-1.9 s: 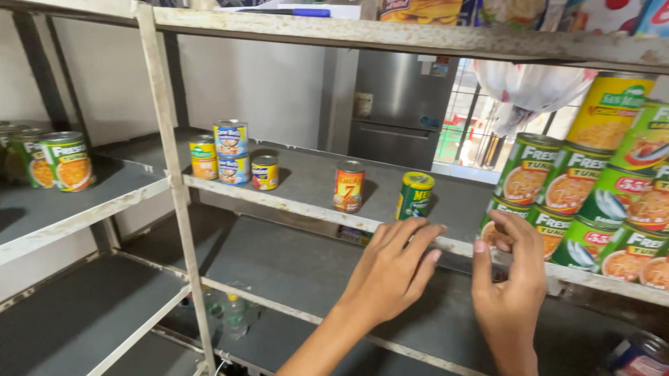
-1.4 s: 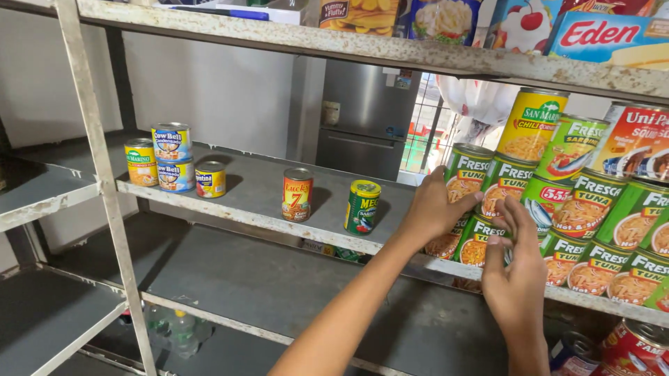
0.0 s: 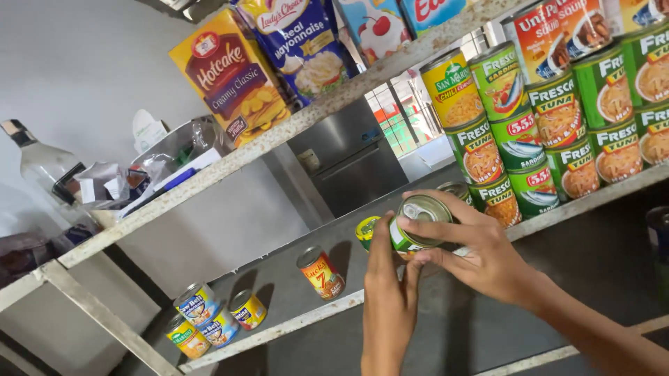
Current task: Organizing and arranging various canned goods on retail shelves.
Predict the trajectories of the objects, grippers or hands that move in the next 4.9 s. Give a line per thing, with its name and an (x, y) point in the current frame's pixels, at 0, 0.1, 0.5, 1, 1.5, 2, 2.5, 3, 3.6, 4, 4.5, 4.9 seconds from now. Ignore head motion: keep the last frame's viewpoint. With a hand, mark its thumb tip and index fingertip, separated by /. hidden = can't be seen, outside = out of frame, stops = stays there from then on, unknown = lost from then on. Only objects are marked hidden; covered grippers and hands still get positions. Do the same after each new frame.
green Fresca tuna can: (420, 223) (417, 230) (396, 252) (383, 279) (329, 329) outside outside outside outside outside stops
left hand: (420, 251)/(388, 213) (413, 261)/(383, 218) (405, 282)/(366, 233) (398, 305)/(351, 255) (361, 343)/(314, 291) outside outside outside outside outside outside outside
right hand: (419, 255)/(407, 215) (415, 268)/(400, 239) (407, 272)/(404, 220) (403, 300)/(389, 279) (363, 335)/(348, 284) outside/(278, 328) outside outside/(34, 368) outside/(80, 371) outside/(79, 375) outside/(81, 374) outside/(90, 370)

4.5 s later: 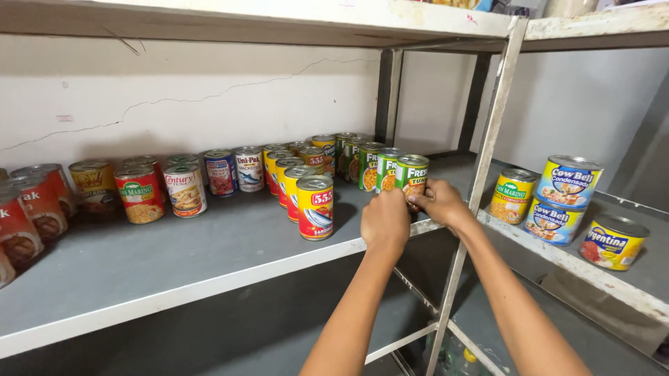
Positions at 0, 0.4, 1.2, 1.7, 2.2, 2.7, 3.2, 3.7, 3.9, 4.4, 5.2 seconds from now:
green Fresca tuna can: hidden hidden hidden hidden hidden hidden hidden outside outside (461, 244) (452, 183)
left hand: (401, 211)/(396, 208) (400, 208)/(397, 204) (531, 309)/(552, 284) unknown
right hand: (409, 197)/(409, 191) (411, 199)/(414, 193) outside/(582, 356) unknown

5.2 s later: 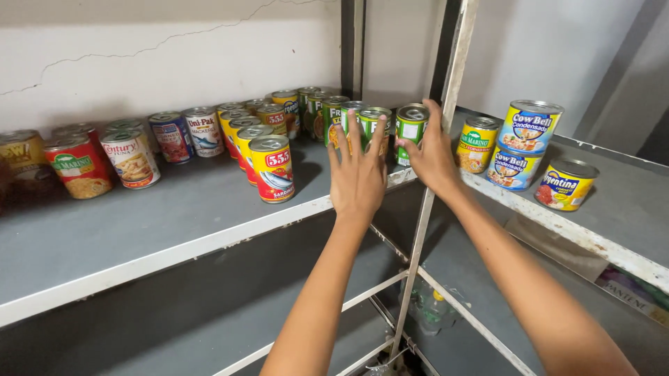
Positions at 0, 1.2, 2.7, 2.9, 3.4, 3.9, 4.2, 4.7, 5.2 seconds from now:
green Fresca tuna can: (411, 134) (393, 122) (319, 84) (319, 84) (319, 84) hidden hidden hidden hidden
left hand: (381, 157)/(381, 114) (375, 160)/(376, 118) (365, 157)/(363, 111) (362, 158)/(364, 116) (364, 168)/(358, 139) (363, 178)/(367, 148) (646, 265)/outside unknown
right hand: (399, 140)/(427, 98) (382, 146)/(414, 103) (349, 97)/(352, 90) (374, 96)/(369, 94) (396, 170)/(392, 137) (513, 355)/(479, 320) outside unknown

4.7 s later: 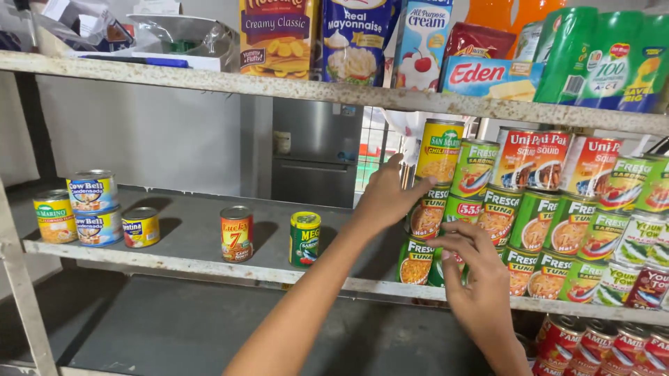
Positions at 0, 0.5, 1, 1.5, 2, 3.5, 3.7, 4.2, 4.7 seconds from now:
yellow San Marino chili corned tuna can: (439, 153) (449, 133) (443, 138) (364, 277) outside hidden hidden hidden hidden
left hand: (434, 181)/(398, 156) (455, 155)/(438, 144) (449, 162)/(423, 136) (367, 303)/(340, 252) outside/(154, 355) unknown
right hand: (446, 254)/(433, 241) (456, 229)/(443, 218) (453, 225)/(447, 218) (373, 282)/(381, 228) (184, 370)/(173, 347) unknown

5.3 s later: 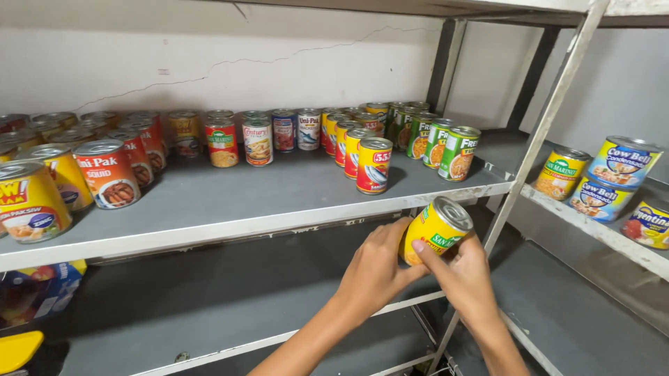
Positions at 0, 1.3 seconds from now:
yellow San Marino chili corned tuna can: (437, 232) (436, 180)
left hand: (429, 265)/(409, 220) (377, 187)/(377, 175)
right hand: (419, 245)/(430, 222) (420, 192)/(439, 168)

